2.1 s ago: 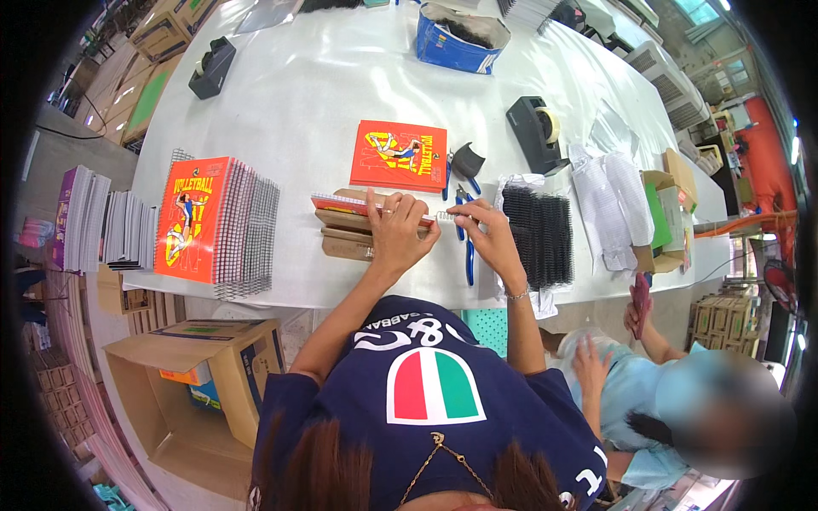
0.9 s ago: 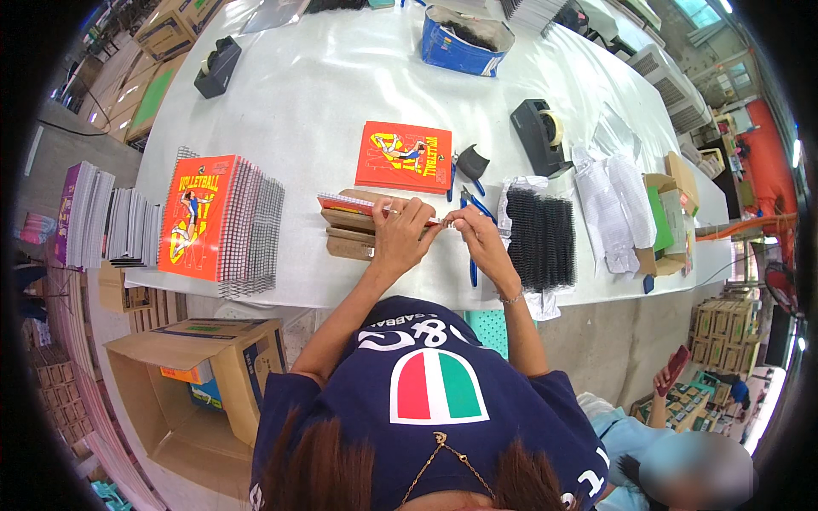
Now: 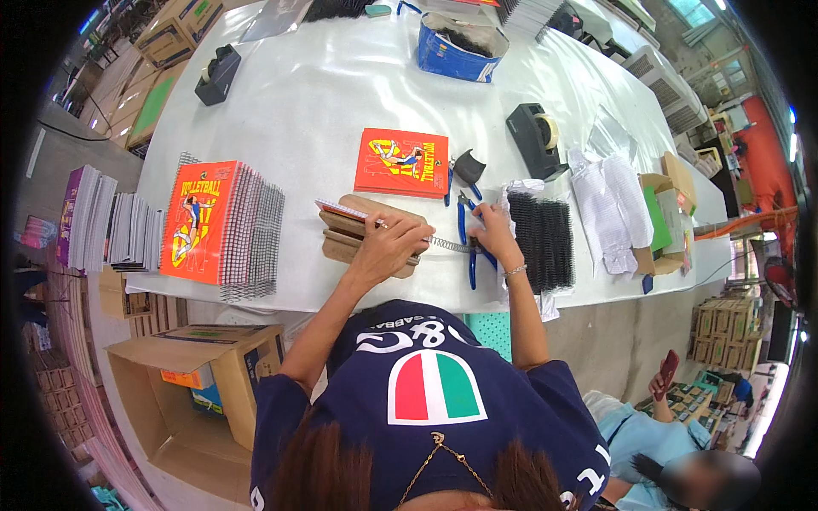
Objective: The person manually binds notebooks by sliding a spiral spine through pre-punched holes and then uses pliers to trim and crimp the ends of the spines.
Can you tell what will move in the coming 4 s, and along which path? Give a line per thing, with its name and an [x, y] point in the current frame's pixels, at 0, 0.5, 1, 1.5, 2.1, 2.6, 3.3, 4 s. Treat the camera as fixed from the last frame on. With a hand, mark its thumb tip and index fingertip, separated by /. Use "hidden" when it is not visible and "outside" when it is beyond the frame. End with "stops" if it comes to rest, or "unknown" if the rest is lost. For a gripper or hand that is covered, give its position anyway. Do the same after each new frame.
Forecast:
black spiral coil: [460, 248] [459, 256] [461, 253] [456, 252] [462, 253] [454, 252] [449, 259] [420, 238]
black rubber pad: [469, 166] [469, 166] [478, 156] [443, 215] [442, 242] [431, 248] [414, 249] [382, 234]
left hand: [422, 246]/[427, 237] [418, 245]/[422, 234] [422, 244]/[423, 230] [418, 248]/[413, 230] [400, 243]/[383, 227] [399, 244]/[383, 225] [393, 245]/[382, 214] [364, 225]/[333, 189]
right hand: [469, 232]/[476, 214] [460, 191]/[470, 172] [461, 173]/[472, 163] [446, 217]/[434, 219] [453, 252]/[445, 239] [443, 254]/[436, 240] [426, 258]/[421, 245] [402, 239]/[405, 226]

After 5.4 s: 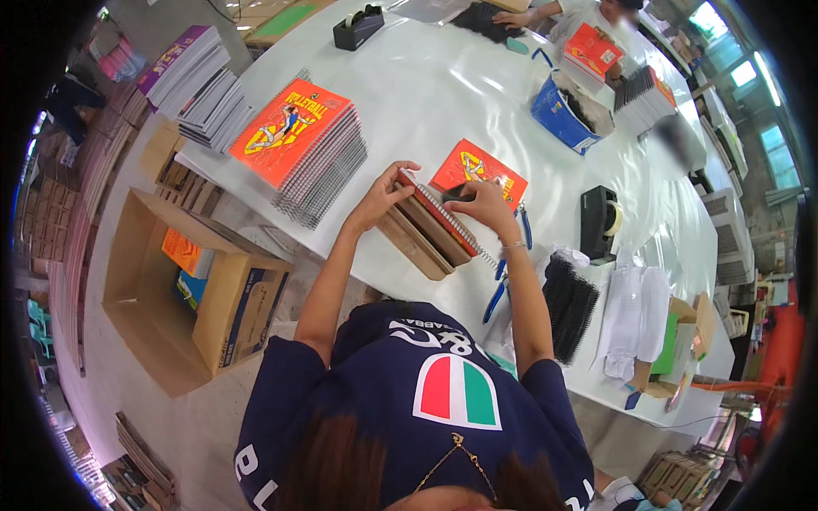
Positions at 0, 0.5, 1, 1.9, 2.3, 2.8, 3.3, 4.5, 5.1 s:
orange volleyball notebook: [436, 217] [436, 217] [433, 217] [453, 230] [455, 236] [457, 239] [460, 240] [247, 74] [294, 131]
black spiral coil: [450, 222] [449, 220] [445, 219] [459, 226] [460, 233] [461, 236] [464, 235] [274, 43] [316, 153]
black rubber pad: [455, 195] [455, 180] [426, 182] [438, 209] stops
brown cardboard stand: [423, 234] [423, 234] [423, 234] [443, 249] stops
blue-handled pliers: [498, 295] [498, 295] [498, 295] [498, 295] [505, 297] [405, 254] [404, 262] [489, 299] [491, 299]
left hand: [415, 192]/[419, 173] [415, 189]/[421, 163] [412, 190]/[416, 161] [416, 225]/[414, 217] [417, 232]/[418, 222] [412, 237]/[423, 223] [407, 238]/[422, 226] [210, 25]/[222, 17] [304, 101]/[306, 81]
right hand: [443, 209]/[456, 207] [456, 181]/[469, 192] [430, 187]/[440, 198] [496, 266]/[519, 261] [494, 298]/[520, 294] [401, 267]/[417, 242] [410, 254]/[404, 244] [485, 300]/[498, 287] [489, 301]/[501, 290]

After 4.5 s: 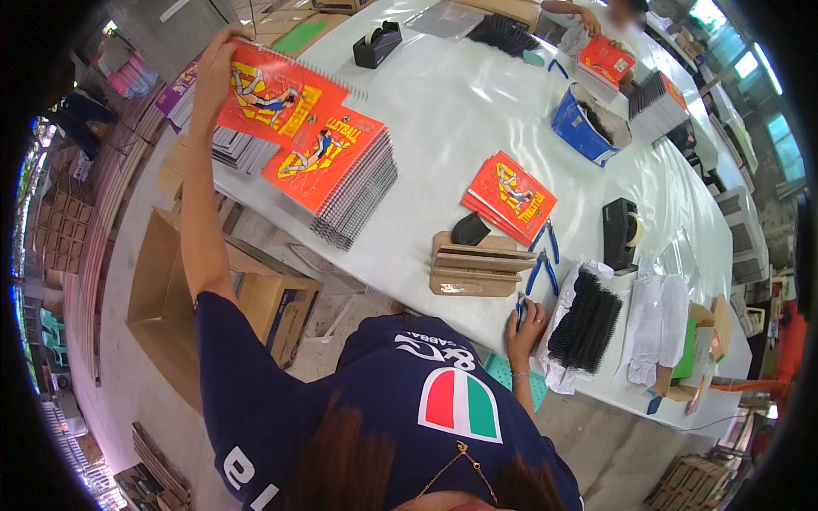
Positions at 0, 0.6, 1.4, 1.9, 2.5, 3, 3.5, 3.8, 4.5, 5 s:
orange volleyball notebook: [276, 97] [326, 153] stops
black spiral coil: [302, 65] [348, 175] [355, 174] [356, 174] [350, 169] stops
brown cardboard stand: [477, 266] [477, 266] [477, 266] [477, 266] [477, 266] [473, 264] [468, 260] [468, 260] [468, 260] [461, 256]
orange volleyball notebook: [513, 195] [513, 195] [513, 195] [513, 195] [513, 195] [515, 194] [565, 213] [567, 271] [464, 244] [470, 243]
left hand: [234, 46]/[246, 38] [335, 124]/[334, 103] [321, 141]/[314, 119] [323, 141]/[317, 117] [430, 246]/[433, 208] [432, 257]/[436, 234] [422, 236]/[417, 212] [407, 216]/[406, 201] [431, 244]/[431, 208] [420, 200]/[432, 199]
right hand: [515, 314]/[527, 301] [519, 315]/[530, 303] [496, 361]/[498, 354] [517, 335]/[517, 329] [538, 218]/[561, 212] [532, 215]/[545, 213] [570, 240]/[578, 229] [570, 288]/[582, 279] [542, 305]/[556, 271] [562, 285]/[581, 278]

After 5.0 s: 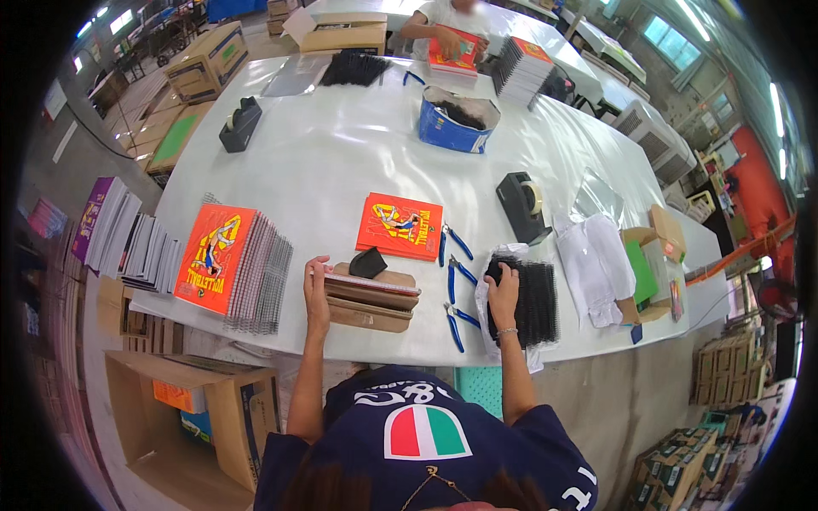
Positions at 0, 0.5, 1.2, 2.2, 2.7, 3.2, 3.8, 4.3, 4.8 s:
black rubber pad: [367, 263] [367, 263] [367, 263] [367, 263] [367, 263] [372, 267] [420, 285] [421, 284] [442, 303]
black spiral coil: hidden [496, 293] [468, 283] [460, 290] [440, 311] [436, 310] [440, 309] [442, 310] [448, 311]
left hand: [316, 263]/[328, 256] [317, 266]/[319, 252] [431, 300]/[409, 280] [424, 291]/[409, 282] [412, 310]/[414, 300] [410, 309]/[413, 299] [413, 313]/[412, 299] [409, 311]/[412, 295] [404, 307]/[383, 291]
right hand: [486, 278]/[502, 263] [486, 277]/[495, 264] [455, 288]/[449, 275] [437, 287]/[433, 283] [424, 283]/[421, 293] [382, 285]/[364, 256] [423, 308]/[409, 273] [426, 299]/[413, 274] [462, 311]/[426, 300]

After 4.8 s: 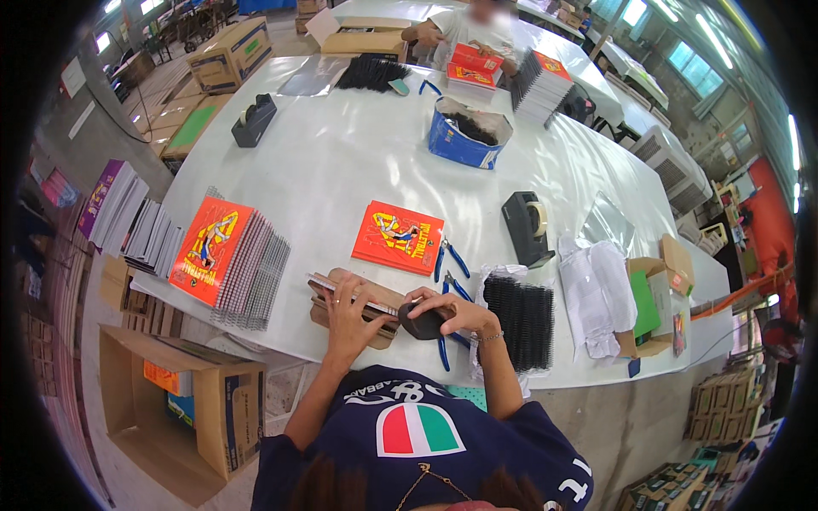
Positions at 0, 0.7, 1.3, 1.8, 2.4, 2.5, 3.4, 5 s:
black rubber pad: [422, 321] [408, 308] [407, 307] [395, 322] [393, 310] [385, 305] [367, 310] [341, 268]
black spiral coil: [432, 328] [425, 332] [422, 337] [420, 336] [415, 330] [412, 328] [402, 324] [370, 297]
left hand: [391, 319]/[372, 301] [379, 319]/[370, 304] [380, 320]/[370, 302] [381, 323]/[366, 293] [383, 324]/[362, 281] [382, 323]/[362, 281] [350, 301]/[324, 273] [323, 281]/[319, 257]
right hand: [445, 330]/[411, 315] [411, 313]/[396, 299] [410, 317]/[394, 296] [405, 335]/[384, 310] [405, 320]/[381, 297] [390, 316]/[373, 294] [376, 323]/[355, 298] [342, 274]/[337, 259]

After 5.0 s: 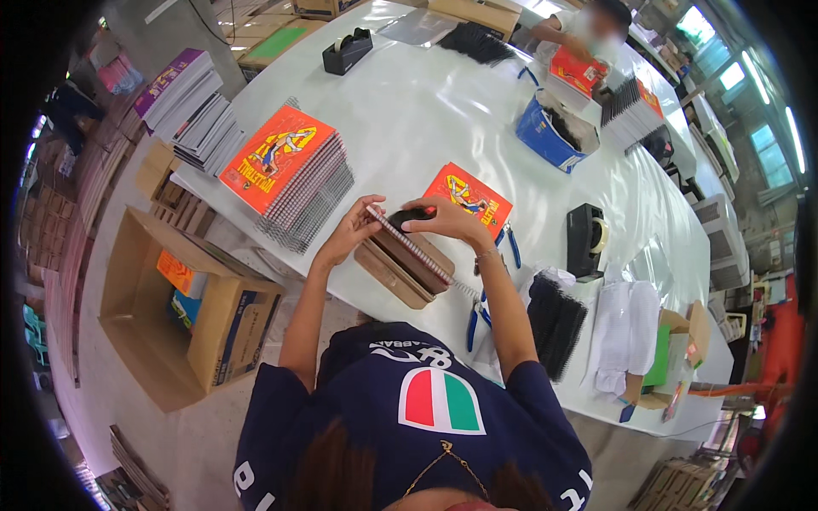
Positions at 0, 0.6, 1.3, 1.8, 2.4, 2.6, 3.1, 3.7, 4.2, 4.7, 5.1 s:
black rubber pad: [408, 218] [400, 211] [422, 233] stops
brown cardboard stand: [403, 263] [403, 263] [424, 278] stops
blue-handled pliers: [478, 321] [478, 321] [478, 321] [471, 317] [381, 285] [381, 283] [386, 310] [478, 315] stops
orange volleyball notebook: [409, 248] [412, 250] [431, 261] [432, 266] [434, 268] [434, 268] [430, 267] [330, 165] [279, 157] stops
black spiral coil: [423, 257] [424, 258] [434, 257] [438, 264] [439, 266] [440, 265] [435, 263] [311, 114] [306, 177] stops
left hand: [382, 226]/[384, 201] [383, 227]/[384, 200] [396, 257]/[388, 250] [394, 264]/[392, 255] [386, 261]/[396, 250] [385, 262]/[395, 251] [388, 261]/[394, 250] [261, 159]/[264, 152] [224, 159]/[221, 159] [232, 166]/[232, 166] [215, 170]/[205, 161]
right hand: [405, 225]/[403, 209] [403, 208]/[398, 201] [473, 271]/[483, 259] [464, 313]/[480, 303] [377, 287]/[391, 272] [375, 283]/[389, 268] [390, 282]/[391, 278] [474, 314]/[485, 304] [499, 278]/[509, 268] [501, 210]/[505, 198] [512, 208]/[517, 200]

